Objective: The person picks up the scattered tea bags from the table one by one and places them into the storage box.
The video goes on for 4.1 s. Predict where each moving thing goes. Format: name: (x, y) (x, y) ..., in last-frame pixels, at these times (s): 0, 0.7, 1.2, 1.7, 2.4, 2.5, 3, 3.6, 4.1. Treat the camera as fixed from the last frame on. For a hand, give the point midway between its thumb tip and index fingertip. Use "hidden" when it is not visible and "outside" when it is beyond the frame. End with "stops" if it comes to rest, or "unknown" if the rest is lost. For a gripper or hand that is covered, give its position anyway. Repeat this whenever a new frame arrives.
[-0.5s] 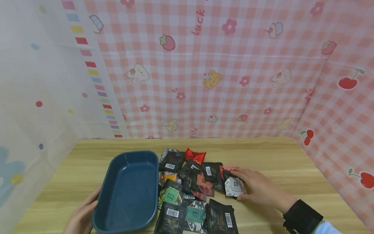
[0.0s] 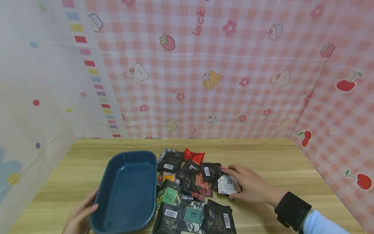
white and black tea bag: (227, 183) (174, 158) (140, 167) (136, 173) (138, 177) stops
right hand: (222, 180) (172, 158) (141, 165) (135, 167) (150, 168) (157, 168) (192, 173) (218, 178) (222, 178)

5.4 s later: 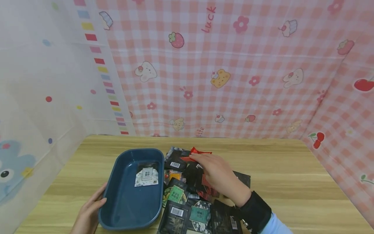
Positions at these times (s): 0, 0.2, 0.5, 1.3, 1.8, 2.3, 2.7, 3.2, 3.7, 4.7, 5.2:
orange-red and black tea bag: (189, 161) (176, 157) (154, 160) (140, 164) (147, 177) stops
shiny red tea packet: (200, 151) (200, 151) (200, 151) (200, 151) (200, 151) (200, 151) (195, 151) (197, 154) (201, 153) (161, 154) (142, 165)
right hand: (195, 160) (181, 156) (164, 159) (143, 166) (149, 167) (166, 155) (189, 148) (199, 154) (203, 149) (166, 150) (149, 161)

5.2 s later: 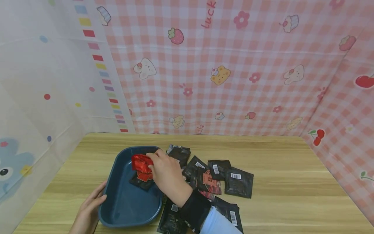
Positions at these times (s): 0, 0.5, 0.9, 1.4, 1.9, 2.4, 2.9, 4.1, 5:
shiny red tea packet: (142, 163) (143, 170) (144, 171) (144, 184) stops
black tea bag with yellow label: (219, 170) (219, 170) (219, 170) (219, 170) (219, 170) (218, 169) (217, 169) (212, 162) (155, 175)
right hand: (149, 159) (149, 164) (149, 164) (154, 161) (176, 153) (200, 154) (216, 161) (213, 157) (161, 170)

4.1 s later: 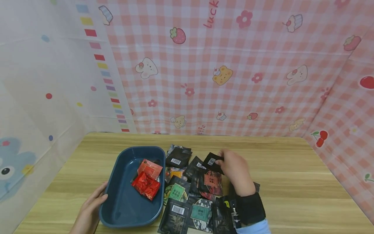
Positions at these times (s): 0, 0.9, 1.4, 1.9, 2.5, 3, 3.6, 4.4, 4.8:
black tea bag with yellow label: (214, 163) (156, 175) (140, 208) stops
black tea bag with pink-red label: (209, 182) (209, 182) (209, 182) (209, 182) (209, 182) (209, 182) (205, 183) (203, 176) (192, 162)
right hand: (215, 158) (162, 171) (144, 198) (145, 208) (169, 178) (197, 171) (202, 177) (203, 169) (188, 159)

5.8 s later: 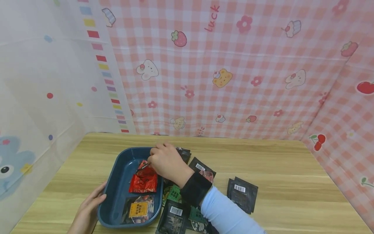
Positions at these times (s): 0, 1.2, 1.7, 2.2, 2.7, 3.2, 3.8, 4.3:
black tea bag with barcode: (243, 195) (243, 195) (243, 195) (243, 195) (240, 195) (238, 195) (238, 188) (219, 167)
right hand: (150, 160) (159, 169) (188, 168) (223, 176) (237, 182) (238, 184) (235, 174) (219, 161)

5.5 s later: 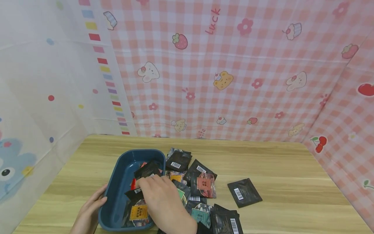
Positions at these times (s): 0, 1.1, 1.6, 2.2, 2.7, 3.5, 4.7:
black tea bag with barcode: (136, 194) (144, 202) stops
black tea bag with barcode: (227, 223) (227, 223) (227, 223) (226, 222) (225, 222) (175, 175) (147, 169)
right hand: (143, 188) (150, 200) (182, 221) (221, 223) (218, 220) (171, 177) (150, 167)

